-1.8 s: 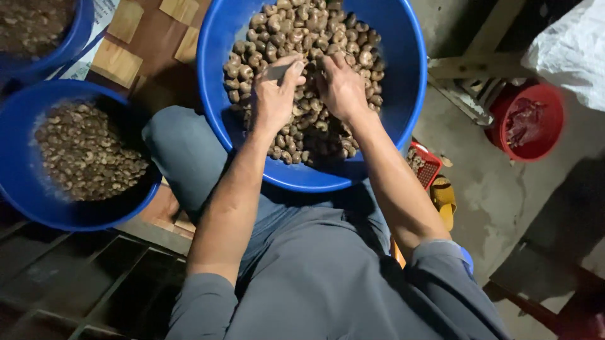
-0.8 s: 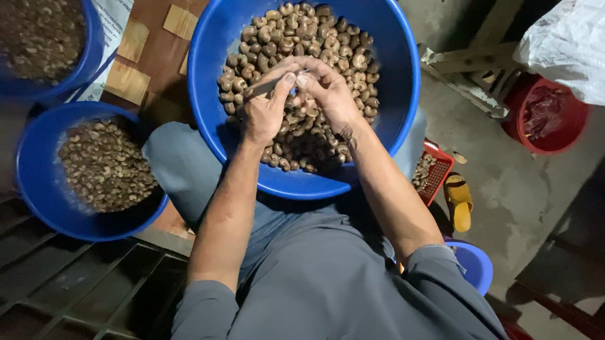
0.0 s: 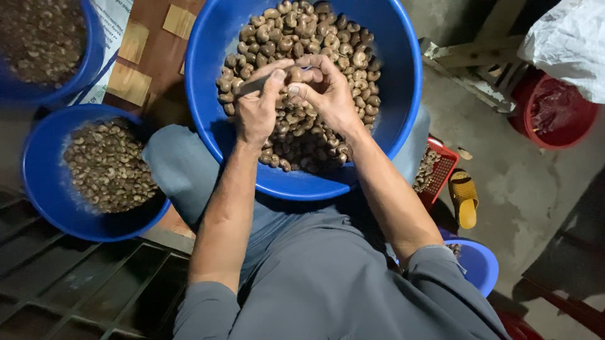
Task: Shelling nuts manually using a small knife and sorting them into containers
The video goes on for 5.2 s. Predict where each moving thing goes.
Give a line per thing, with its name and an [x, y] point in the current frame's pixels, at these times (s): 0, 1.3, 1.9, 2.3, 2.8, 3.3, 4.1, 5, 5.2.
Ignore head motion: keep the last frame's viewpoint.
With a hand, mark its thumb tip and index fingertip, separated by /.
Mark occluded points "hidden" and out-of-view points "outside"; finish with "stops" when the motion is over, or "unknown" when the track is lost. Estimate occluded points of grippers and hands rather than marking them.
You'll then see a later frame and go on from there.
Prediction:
small flat knife: [255, 86] [258, 84] [263, 90] [264, 90] [264, 91] [263, 88] [265, 85] stops
handful of brown cashews: [296, 75] [297, 74] [303, 72] [305, 66] [305, 69] [303, 72] [463, 243] hidden hidden
right hand: [292, 88]/[298, 63] [291, 84]/[294, 70] [305, 73]/[290, 74] [308, 72]/[295, 69] [314, 67]/[294, 70] [307, 73]/[299, 73] [471, 233]/[469, 235] [381, 107]/[380, 90] [319, 78]/[320, 64]

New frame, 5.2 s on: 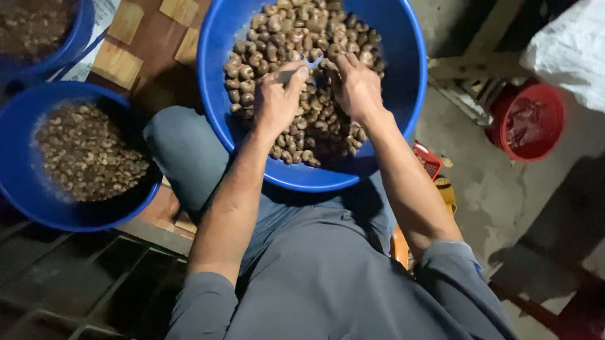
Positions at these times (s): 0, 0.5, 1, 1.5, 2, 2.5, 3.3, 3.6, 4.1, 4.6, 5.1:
small flat knife: [286, 75] [292, 74] [286, 73] [287, 73] [284, 75] [281, 73] [275, 69] [277, 70] [277, 71] [283, 72] [282, 73]
left hand: [302, 70]/[308, 64] [309, 70]/[312, 63] [307, 63]/[309, 58] [307, 65]/[317, 58] [308, 67]/[314, 57] [307, 64]/[313, 54] [301, 63]/[308, 52] [303, 63]/[310, 53] [304, 64]/[309, 55] [307, 65]/[314, 55] [307, 64]/[316, 53]
right hand: [333, 73]/[335, 59] [322, 75]/[327, 67] [320, 64]/[317, 62] [320, 67]/[315, 45] [327, 66]/[317, 46] [320, 72]/[315, 44] [312, 77]/[314, 50] [316, 72]/[314, 48] [312, 74]/[316, 52] [318, 72]/[311, 52] [321, 71]/[315, 52]

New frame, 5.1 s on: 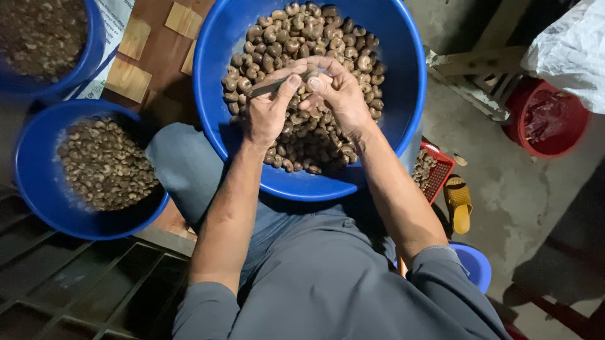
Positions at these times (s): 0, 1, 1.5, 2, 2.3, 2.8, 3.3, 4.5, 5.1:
handful of brown cashews: [310, 77] [425, 107] [465, 266] hidden hidden hidden hidden hidden hidden
handful of brown cashews: hidden hidden hidden hidden hidden hidden [300, 70] [313, 76] [312, 78]
left hand: [294, 78]/[303, 66] [284, 73]/[292, 63] [293, 78]/[298, 68] [293, 78]/[297, 67] [286, 75]/[291, 65] [280, 72]/[287, 63] [279, 71]/[286, 62] [300, 78]/[305, 71] [300, 79]/[306, 71]
right hand: [309, 83]/[305, 64] [415, 113]/[430, 98] [472, 260]/[477, 263] [488, 227]/[509, 229] [424, 129]/[421, 115] [298, 89]/[299, 72] [298, 85]/[301, 72] [314, 82]/[314, 59] [305, 85]/[312, 60]

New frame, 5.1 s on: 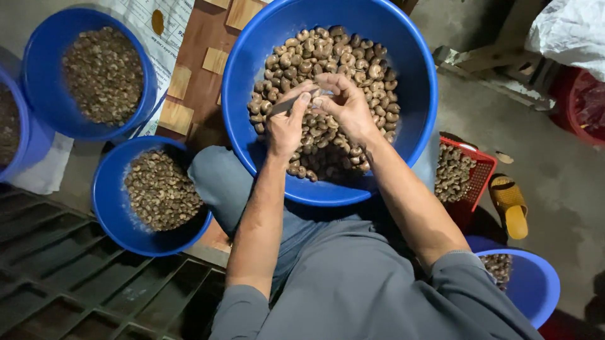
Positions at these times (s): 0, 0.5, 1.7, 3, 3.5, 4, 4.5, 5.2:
handful of brown cashews: [320, 93] [317, 93] [322, 94] [318, 95] [314, 96] [317, 93] [320, 93] [331, 88]
right hand: [314, 99]/[318, 76] [309, 101]/[315, 79] [312, 102]/[324, 89] [320, 91]/[311, 90] [319, 94]/[315, 83] [313, 99]/[317, 78] [315, 99]/[320, 81] [326, 95]/[333, 81]

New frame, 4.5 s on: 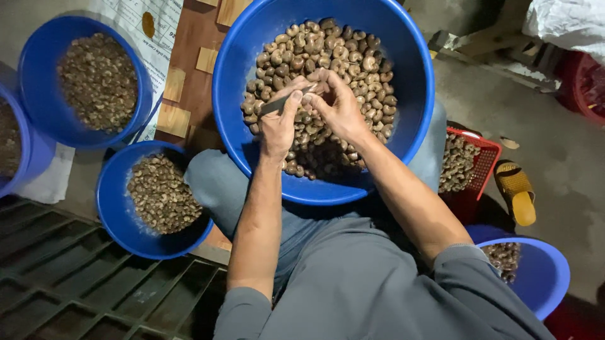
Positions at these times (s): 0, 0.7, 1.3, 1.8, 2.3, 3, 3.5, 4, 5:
handful of brown cashews: [313, 89] [324, 83] [529, 227] hidden hidden hidden hidden hidden hidden
handful of brown cashews: hidden hidden hidden hidden hidden hidden [307, 92] [311, 88] [314, 82]
right hand: [308, 95]/[312, 77] [318, 91]/[325, 76] [524, 212]/[529, 214] [513, 229]/[522, 235] [358, 105]/[350, 91] [322, 109]/[325, 81] [306, 100]/[304, 79] [311, 97]/[308, 79] [320, 89]/[312, 82]

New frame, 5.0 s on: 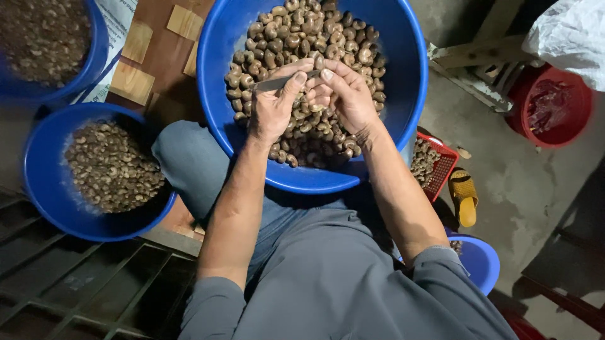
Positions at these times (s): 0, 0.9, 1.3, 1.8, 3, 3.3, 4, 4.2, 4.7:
small flat knife: [275, 83] [274, 83] [277, 84] [277, 83] [283, 84] [284, 84] [291, 85] [290, 85] [282, 86]
handful of brown cashews: [319, 66] [314, 72] [316, 72] [314, 76] [451, 248] hidden hidden hidden hidden
left hand: [303, 77]/[311, 65] [300, 74]/[307, 64] [302, 75]/[309, 65] [302, 74]/[310, 65] [300, 81]/[306, 73] [301, 81]/[308, 76] [301, 83]/[307, 80] [301, 84]/[307, 77] [305, 83]/[313, 74]
right hand: [325, 74]/[316, 65] [314, 81]/[310, 69] [324, 73]/[312, 59] [318, 76]/[309, 64] [452, 236]/[450, 249] [482, 170]/[495, 163] [329, 97]/[330, 83] [327, 101]/[329, 85] [316, 88]/[321, 76]

